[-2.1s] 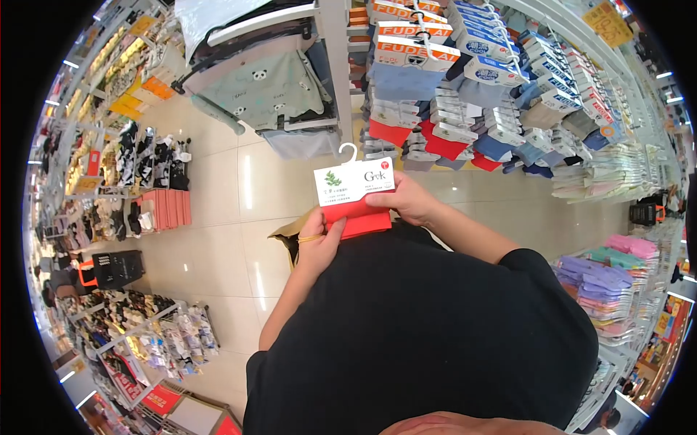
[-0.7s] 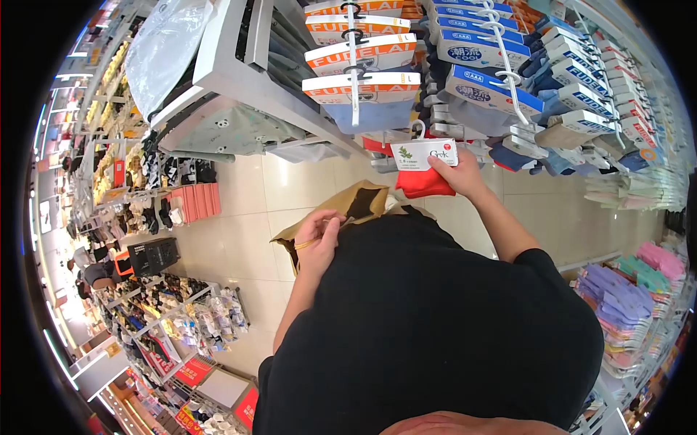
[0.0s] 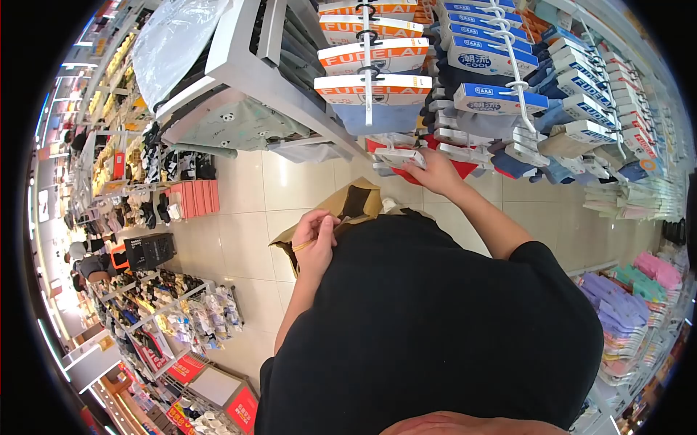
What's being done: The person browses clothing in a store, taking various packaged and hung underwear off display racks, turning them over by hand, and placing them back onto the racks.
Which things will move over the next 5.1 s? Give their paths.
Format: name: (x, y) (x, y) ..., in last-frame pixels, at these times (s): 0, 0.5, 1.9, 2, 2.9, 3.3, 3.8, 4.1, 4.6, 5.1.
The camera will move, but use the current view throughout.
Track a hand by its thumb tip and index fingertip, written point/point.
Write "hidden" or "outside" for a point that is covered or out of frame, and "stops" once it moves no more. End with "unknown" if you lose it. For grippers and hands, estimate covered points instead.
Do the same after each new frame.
red underwear pack with white card: (400, 162) (389, 156) (383, 161) stops
brown paper bag: (344, 207) (343, 208) (285, 216) (269, 213) (174, 218) (201, 228) (206, 220) (205, 223) (208, 216) (212, 205)
green panda-print underwear on hanger: (231, 123) (231, 123) (231, 123) (231, 123) (210, 138) (193, 144) (178, 135) (171, 136) (171, 136) (197, 133)
left hand: (328, 219)/(327, 210) (327, 220)/(328, 212) (267, 210)/(265, 203) (246, 206)/(243, 199) (201, 211)/(187, 200) (206, 183)/(185, 154) (189, 152)/(191, 133) (189, 146)/(195, 135) (195, 144)/(199, 131) (172, 161)/(160, 148)
right hand: (407, 166)/(414, 157) (409, 166)/(413, 155) (344, 182)/(341, 162) (326, 179)/(323, 156) (223, 143)/(226, 131) (215, 170)/(223, 157) (218, 169)/(222, 154) (217, 167)/(223, 154) (222, 157)/(228, 139) (232, 155)/(248, 117)

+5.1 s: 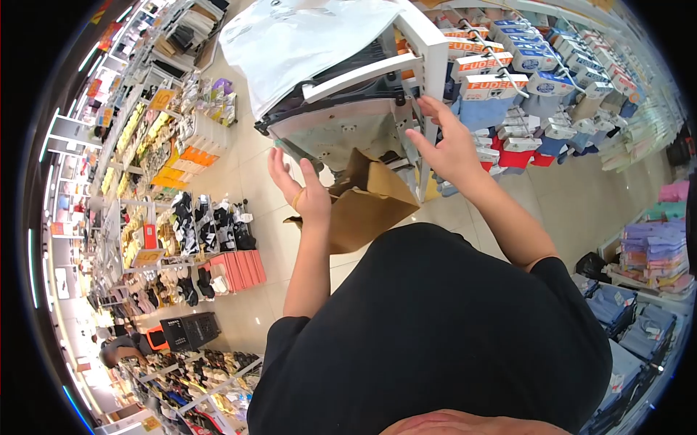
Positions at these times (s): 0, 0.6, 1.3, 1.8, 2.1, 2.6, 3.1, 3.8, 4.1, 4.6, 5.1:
brown paper bag: (359, 207) (302, 198) (315, 246) (297, 211) (313, 223) (328, 240) (346, 234) (333, 247) (326, 266) (356, 232) (370, 260)
green panda-print underwear on hanger: (340, 128) (336, 131) (313, 174) (311, 166) (289, 179) (329, 143) (309, 150) (316, 187) (347, 159) (408, 242) (395, 204)
left hand: (304, 160)/(281, 149) (277, 164)/(275, 155) (262, 186)/(268, 178) (259, 183)/(263, 177) (264, 182)/(265, 174) (305, 236)/(304, 226) (336, 241)/(331, 232) (337, 233)/(282, 232) (368, 238)/(327, 208) (394, 223)/(396, 208) (406, 224)/(399, 220)
right hand: (414, 132)/(427, 99) (387, 150)/(389, 120) (251, 182)/(260, 168) (252, 179)/(263, 165) (258, 170)/(256, 159) (394, 129)/(405, 86) (369, 119)/(373, 103) (403, 114)/(407, 101) (444, 99)/(443, 93) (490, 211)/(485, 201) (452, 137)/(448, 137)

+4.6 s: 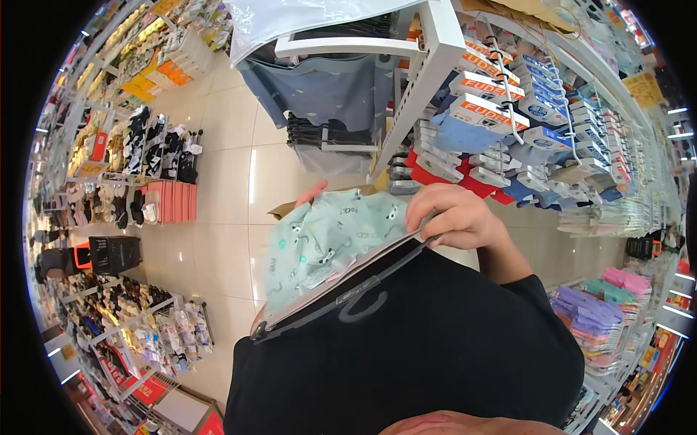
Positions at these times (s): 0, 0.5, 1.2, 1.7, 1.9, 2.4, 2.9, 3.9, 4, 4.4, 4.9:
brown paper bag: (284, 210) (292, 240) (319, 208) (278, 197) (257, 191) (225, 192) (216, 194) (187, 173) (193, 167) (200, 172) (203, 184)
green panda-print underwear on hanger: (332, 241) (334, 194) (287, 112) (312, 103) stops
pale blue plain underwear on hanger: (332, 162) (332, 162) (332, 162) (332, 162) (332, 162) (323, 161) (316, 159) (272, 194) (269, 194) (278, 193) (297, 187)
left hand: (326, 213)/(334, 198) (340, 215)/(335, 208) (315, 205)/(301, 188) (272, 184)/(270, 173) (258, 180)/(259, 171) (225, 186)/(225, 179) (206, 183)/(206, 178) (207, 190)/(209, 166) (208, 189)/(210, 166) (220, 185)/(221, 168) (228, 187)/(223, 169)
right hand: (428, 249)/(428, 237) (420, 152)/(416, 150) (350, 77)/(348, 81) (336, 172)/(351, 143) (324, 165)/(330, 148) (344, 164)/(362, 141) (333, 167)/(339, 167) (290, 151)/(282, 158) (297, 149)/(280, 157) (300, 184)/(301, 179) (313, 169)/(318, 169)

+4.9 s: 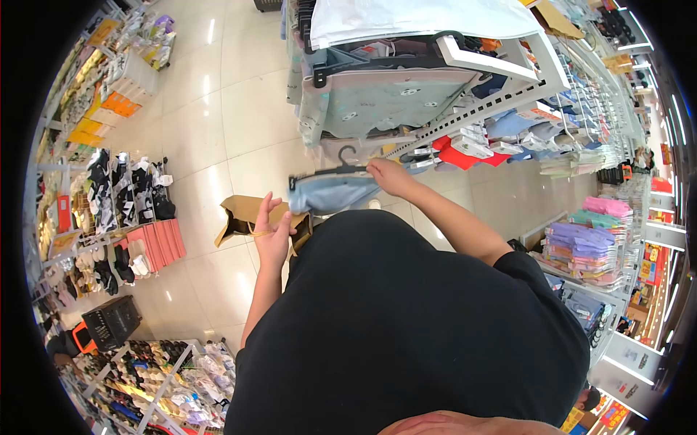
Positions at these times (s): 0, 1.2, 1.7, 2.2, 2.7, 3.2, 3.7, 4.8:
brown paper bag: (248, 217) (282, 211) (290, 231) (272, 232) (211, 218) (174, 213) (175, 169) (173, 63)
pale blue plain underwear on hanger: (332, 191) (353, 156) (353, 156) (353, 156) hidden hidden hidden hidden
left hand: (287, 213)/(271, 193) (279, 223)/(276, 235) (297, 238)/(289, 252) (290, 252)/(285, 266) (218, 229)/(220, 245) (180, 214)/(182, 225) (169, 174)/(171, 190) (173, 56)/(168, 65)
right hand: (368, 170)/(370, 169) (407, 231)/(409, 232) (414, 225)/(418, 228) (383, 194)/(385, 195) (355, 197)/(361, 199) (238, 153)/(244, 152) (256, 114)/(262, 116) (227, 81)/(233, 85)

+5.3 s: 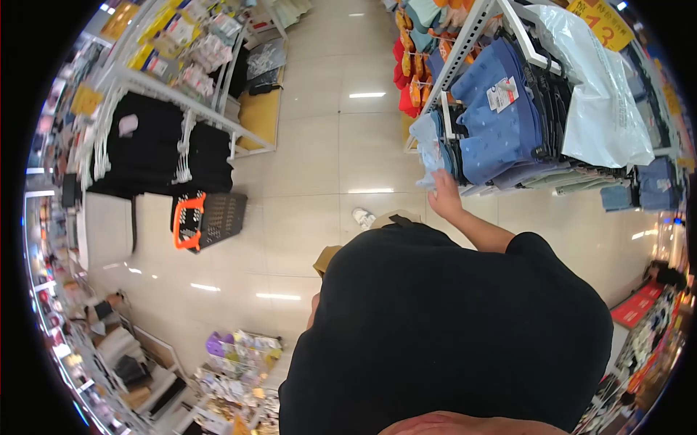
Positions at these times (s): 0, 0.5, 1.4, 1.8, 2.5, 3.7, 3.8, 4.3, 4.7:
brown paper bag: (327, 260) (291, 195) (283, 133) (304, 106) (336, 75) (330, 9) (324, 11) outside outside
light blue patterned underwear on hanger: (428, 141) (428, 141) (432, 147) (434, 149) (429, 148) (362, 44) (359, 43) (357, 35) (356, 35)
left hand: (326, 285)/(326, 296) (297, 213)/(299, 228) (278, 136)/(271, 144) (299, 109)/(290, 117) (325, 68)/(315, 77) outside outside outside outside
right hand: (432, 192)/(436, 174) (440, 165)/(459, 153) (441, 154)/(458, 155) (444, 157)/(459, 156) (441, 159)/(446, 166) (409, 28)/(408, 36) (406, 25)/(404, 32) (423, 27)/(419, 26) (426, 29)/(420, 28)

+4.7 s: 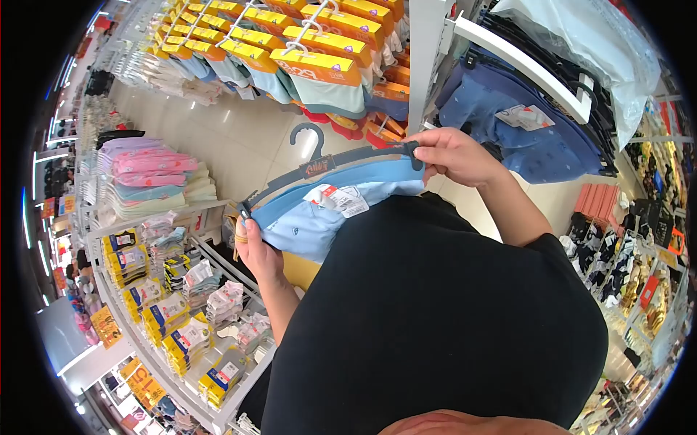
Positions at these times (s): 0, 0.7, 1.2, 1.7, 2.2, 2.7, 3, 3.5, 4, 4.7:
brown paper bag: (256, 206) (296, 171) (330, 183) (333, 189) (357, 176) (325, 180) (296, 193) (219, 231) (225, 209) (221, 221)
light blue patterned underwear on hanger: (330, 201) (347, 193) (434, 174) (471, 166) (457, 161) (457, 161) (457, 161) hidden hidden hidden
dark blue patterned underwear on hanger: (516, 124) (516, 124) (516, 124) (516, 124) (516, 124) (510, 119) (531, 142) (377, 191) (334, 196) (296, 211)
left hand: (247, 221)/(252, 208) (277, 189)/(280, 175) (260, 170)/(265, 160) (269, 178)/(271, 171) (287, 167)/(284, 153) (261, 163)/(252, 147) (248, 186)/(233, 168) (268, 216)/(259, 160) (262, 208)/(267, 193) (249, 220)/(266, 202)
right hand: (416, 153)/(397, 149) (414, 173)/(410, 167) (490, 189)/(487, 186) (495, 177)/(497, 179) (492, 185)/(496, 177) (575, 140)/(585, 134) (604, 180)/(613, 179) (426, 189)/(432, 182) (351, 166)/(361, 128) (240, 210)/(240, 200)

